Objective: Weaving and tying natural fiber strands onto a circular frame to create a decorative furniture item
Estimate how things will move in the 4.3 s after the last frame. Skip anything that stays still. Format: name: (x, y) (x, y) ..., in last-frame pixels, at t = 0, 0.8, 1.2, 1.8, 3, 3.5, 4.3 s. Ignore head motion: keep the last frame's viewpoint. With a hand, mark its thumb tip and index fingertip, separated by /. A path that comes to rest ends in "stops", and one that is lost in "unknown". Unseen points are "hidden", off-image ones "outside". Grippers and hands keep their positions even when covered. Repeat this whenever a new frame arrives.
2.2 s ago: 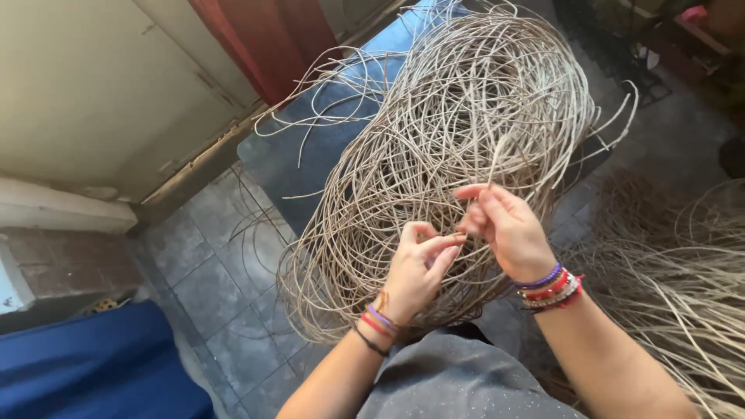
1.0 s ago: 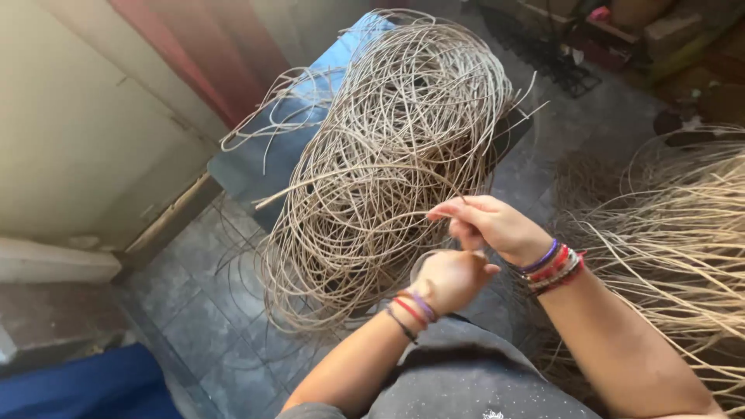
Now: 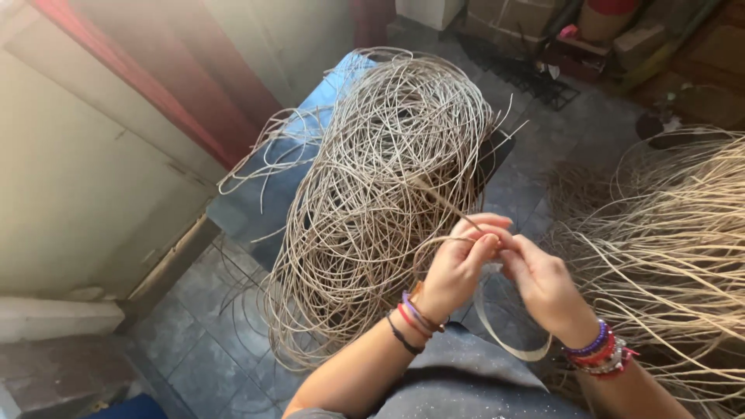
tan fiber strand: (512, 351) (564, 344) (529, 254) (541, 266) (628, 364) outside outside
left hand: (488, 233)/(507, 234) (506, 231)/(520, 244) (479, 218)/(503, 232) (526, 252)/(532, 266) (600, 272)/(605, 296) outside outside
right hand: (506, 256)/(493, 246) (544, 253)/(526, 250) (556, 262)/(537, 267) (561, 271)/(542, 277) (662, 410)/(640, 402) outside outside

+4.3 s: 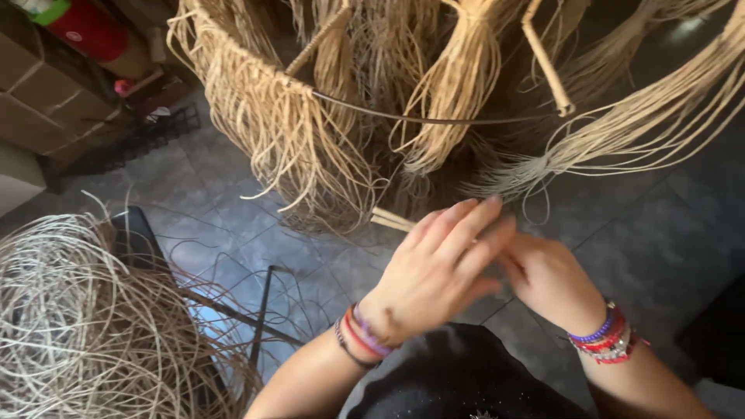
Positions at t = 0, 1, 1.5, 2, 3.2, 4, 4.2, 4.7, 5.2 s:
tan fiber strand: (402, 223) (488, 186) (453, 190) (439, 195) (418, 178) (425, 135) (443, 143) (445, 137) (434, 147)
left hand: (498, 279)/(490, 238) (383, 206)/(373, 190) (376, 210)/(378, 187) (389, 212)/(394, 172) (390, 172)/(391, 190) (431, 155)/(418, 139) (433, 190)/(426, 192) (456, 119)/(446, 108) (424, 186)/(422, 187)
right hand: (494, 252)/(487, 255) (542, 204)/(537, 215) (489, 201)/(481, 188) (468, 202)/(456, 186) (441, 190)/(440, 194) (440, 128)/(436, 110) (456, 173)/(446, 161) (460, 160)/(457, 146) (436, 168)/(439, 164)

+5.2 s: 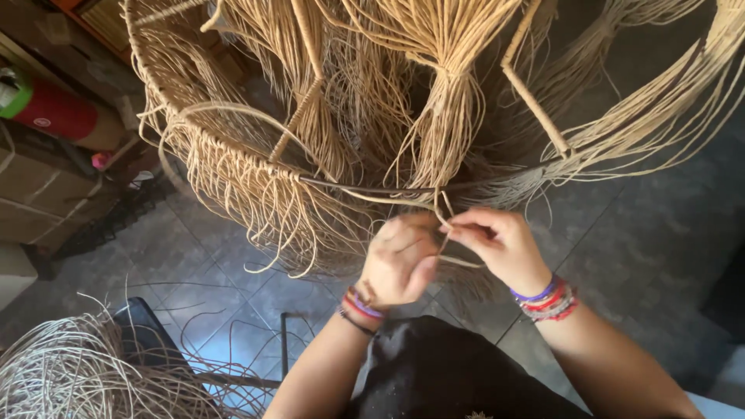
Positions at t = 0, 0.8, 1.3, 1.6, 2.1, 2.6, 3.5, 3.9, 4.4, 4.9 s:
tan fiber strand: (441, 209) (438, 204) (434, 204) (432, 204) (432, 207) (426, 209) (404, 213) (404, 202) (402, 209) (394, 212)
left hand: (441, 257)/(437, 253) (455, 245)/(467, 245) (450, 275)/(440, 281) (447, 239)/(461, 244) (442, 279)/(429, 275) (443, 245)/(434, 262) (338, 135)/(351, 176) (329, 117)/(345, 158) (375, 250)/(389, 275) (362, 251)/(368, 287)
right hand: (447, 230)/(449, 224) (455, 221)/(450, 212) (454, 222)/(446, 213) (451, 222)/(443, 212) (448, 224)/(441, 214) (440, 224)/(434, 219) (422, 231)/(418, 227) (424, 242)/(412, 233) (415, 261)/(406, 255) (414, 202)/(437, 212)

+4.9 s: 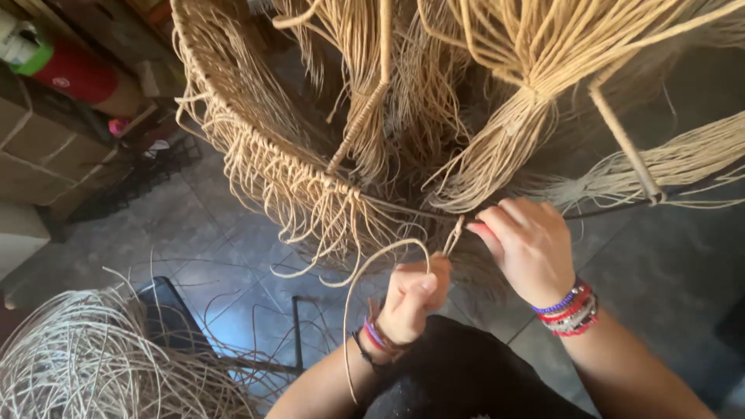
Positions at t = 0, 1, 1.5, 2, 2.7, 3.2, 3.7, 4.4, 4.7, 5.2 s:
tan fiber strand: hidden hidden hidden (162, 414) outside outside outside outside outside outside
left hand: (427, 281)/(422, 312) outside/(251, 404) outside outside outside outside outside outside outside outside
right hand: (471, 223)/(495, 236) (311, 417)/outside outside outside outside outside outside outside outside outside

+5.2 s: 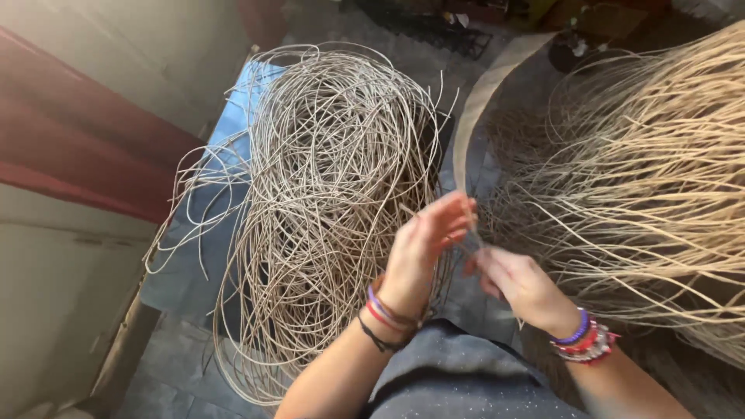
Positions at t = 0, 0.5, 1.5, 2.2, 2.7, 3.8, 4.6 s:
tan fiber strand: (471, 230) (524, 244) outside outside outside outside outside
left hand: (432, 213)/(466, 198) (512, 266)/(527, 287) outside outside outside outside outside
right hand: (480, 255)/(474, 282) (521, 239)/(501, 229) outside outside outside outside outside

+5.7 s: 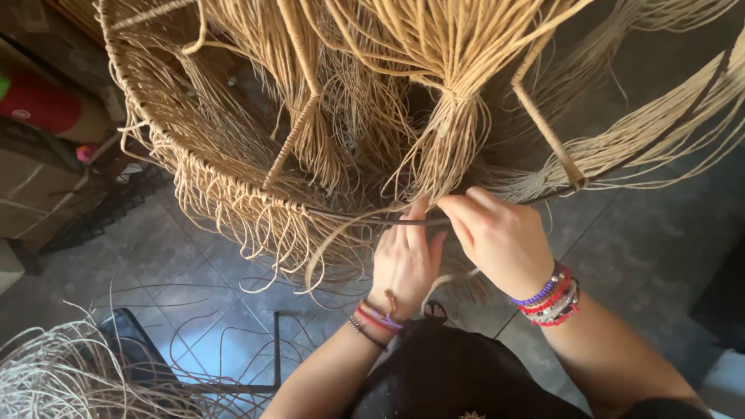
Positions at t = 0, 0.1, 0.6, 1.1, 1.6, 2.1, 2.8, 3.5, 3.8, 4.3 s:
tan fiber strand: (433, 211) (457, 216) (477, 241) (460, 229) (459, 229) (462, 228) (456, 228) (455, 233) (452, 233) (440, 233)
left hand: (440, 233)/(426, 203) (442, 234)/(433, 227) (481, 237)/(477, 232) (436, 259)/(448, 251) (419, 283)/(402, 249) (469, 274)/(436, 219) (430, 238)/(432, 227) (445, 252)/(440, 246) (422, 247)/(427, 246) (419, 249)/(423, 237)
right hand: (450, 212)/(442, 203) (459, 225)/(456, 199) (480, 252)/(491, 259) (467, 253)/(463, 249) (470, 248)/(461, 249) (473, 247)/(465, 247) (470, 246)/(460, 244) (463, 254)/(459, 263) (464, 254)/(460, 255) (460, 242)/(450, 231)

